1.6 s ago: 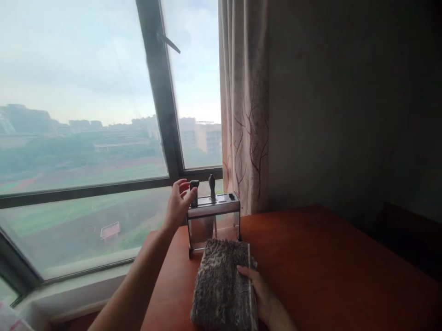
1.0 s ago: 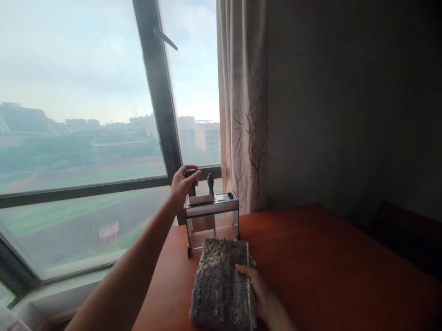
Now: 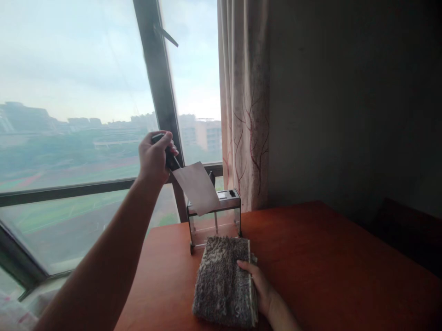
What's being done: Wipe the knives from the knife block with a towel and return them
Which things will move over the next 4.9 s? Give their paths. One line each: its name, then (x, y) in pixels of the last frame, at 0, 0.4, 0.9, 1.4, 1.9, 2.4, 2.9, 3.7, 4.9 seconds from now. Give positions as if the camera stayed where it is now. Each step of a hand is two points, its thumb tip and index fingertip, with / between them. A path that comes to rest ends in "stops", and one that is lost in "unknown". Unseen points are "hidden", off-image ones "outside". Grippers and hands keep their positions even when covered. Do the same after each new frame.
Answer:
black-handled steel cleaver: (192, 182) (190, 204) (208, 244) (208, 243) (213, 251) (217, 252) (220, 253) (221, 249) (234, 261)
folded gray fluffy towel: (225, 280) (225, 281) (233, 277) (232, 275) (233, 278) (239, 272) (246, 267) (246, 266) hidden
left hand: (173, 133)/(168, 133) (169, 165)/(162, 164) (173, 218)/(169, 222) (170, 228)/(166, 229) (170, 247)/(172, 240) (190, 259)/(196, 256) (196, 256)/(201, 248) (196, 254)/(200, 250) (209, 261)/(213, 261)
right hand: (238, 263)/(230, 271) (237, 263)/(229, 269) (249, 258)/(235, 253) (250, 256)/(235, 254) (249, 256)/(233, 257) (257, 252)/(241, 248) (262, 247)/(243, 244) (262, 248)/(248, 242) unknown

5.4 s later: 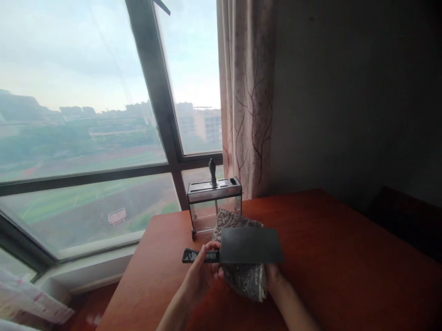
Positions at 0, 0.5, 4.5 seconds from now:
black-handled steel cleaver: (236, 247) (233, 243) (219, 246)
left hand: (209, 247)/(219, 249) (211, 245)/(221, 251) (187, 239)/(188, 249)

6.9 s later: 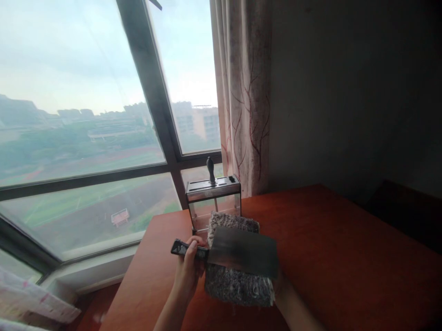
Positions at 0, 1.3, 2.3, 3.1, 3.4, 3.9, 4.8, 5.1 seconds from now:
black-handled steel cleaver: (229, 250) (225, 238) (218, 235) (219, 235) (217, 235) (203, 252) (216, 235) (201, 255)
folded gray fluffy towel: hidden (265, 240) (250, 231) (254, 230) (249, 234) (237, 244) (249, 236) (238, 246)
left hand: (198, 241)/(201, 248) (204, 243)/(210, 238) (207, 241)/(213, 236) (202, 243)/(210, 236) (202, 241)/(211, 235) (204, 244)/(212, 238) (202, 243)/(212, 235) (209, 245)/(218, 238)

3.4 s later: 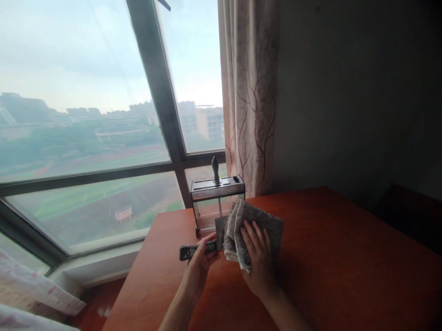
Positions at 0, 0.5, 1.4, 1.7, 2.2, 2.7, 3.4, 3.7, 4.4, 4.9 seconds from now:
black-handled steel cleaver: (221, 234) (207, 251) (220, 235) (205, 253) (228, 234) (226, 232) (218, 227) (228, 236) (227, 228) (234, 230)
folded gray fluffy towel: (253, 234) (241, 244) (253, 236) (242, 246) (266, 229) (271, 231) (266, 239) (274, 236) (262, 246) (253, 252)
left hand: (206, 240)/(215, 234) (208, 243)/(216, 237) (207, 241)/(216, 234) (214, 244)/(222, 237) (209, 244)/(216, 236) (207, 243)/(213, 234) (199, 238)/(203, 228) (207, 243)/(212, 237) (204, 240)/(209, 231) (219, 246)/(220, 234)
right hand: (245, 257)/(239, 231) (236, 260)/(228, 238) (244, 253)/(239, 232) (237, 261)/(227, 242) (258, 240)/(255, 225) (270, 234)/(271, 222) (270, 236)/(268, 231) (273, 234)/(271, 227) (277, 233)/(262, 229) (263, 235)/(252, 233)

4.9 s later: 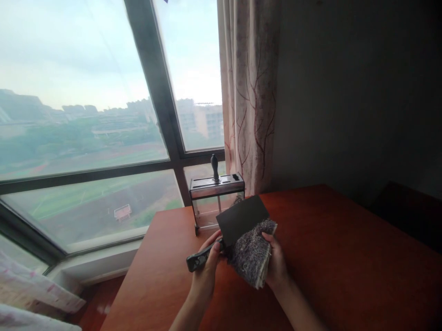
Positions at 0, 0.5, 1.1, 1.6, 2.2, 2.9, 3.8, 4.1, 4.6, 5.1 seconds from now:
black-handled steel cleaver: (233, 228) (236, 226) (230, 222) (229, 221) (224, 222) (229, 224) (242, 231) (248, 231) (238, 226) (239, 226)
folded gray fluffy towel: (252, 249) (266, 237) (257, 238) (256, 240) (250, 240) (255, 239) (268, 238) (267, 236) (255, 240) (256, 247)
left hand: (218, 244)/(219, 232) (217, 244)/(217, 231) (213, 243)/(215, 233) (208, 242)/(215, 230) (204, 239)/(208, 228) (208, 243)/(210, 230) (225, 249)/(228, 241) (237, 256)/(240, 260) (223, 246)/(223, 232) (216, 245)/(218, 233)
right hand: (262, 233)/(251, 230) (275, 228)/(265, 221) (269, 229)/(258, 223) (266, 233)/(257, 226) (260, 236)/(256, 225) (267, 237)/(263, 225) (283, 224)/(269, 217) (283, 227)/(265, 220) (272, 236)/(260, 227) (272, 259)/(270, 239)

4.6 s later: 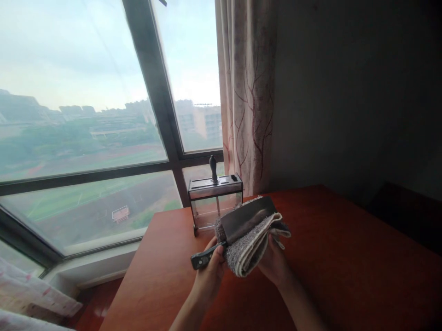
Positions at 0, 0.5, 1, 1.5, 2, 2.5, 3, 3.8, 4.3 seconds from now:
black-handled steel cleaver: (237, 226) (237, 227) (240, 227) (248, 230) (247, 234) (241, 226) (248, 231) (251, 232) (227, 231)
folded gray fluffy towel: (253, 240) (255, 247) (255, 237) (271, 228) (258, 236) (247, 244) (277, 227) (271, 228) (275, 227)
left hand: (221, 246)/(221, 233) (214, 245)/(217, 234) (224, 250)/(223, 233) (233, 253)/(234, 240) (238, 258)/(232, 235) (229, 251)/(220, 229) (230, 254)/(226, 234) (241, 261)/(241, 239) (202, 238)/(211, 238)
right hand: (270, 236)/(258, 228) (270, 259)/(268, 240) (259, 242)/(256, 231) (279, 226)/(274, 222) (261, 236)/(257, 232) (241, 247)/(242, 235) (278, 225)/(275, 219) (274, 225)/(266, 219) (270, 227)/(272, 217)

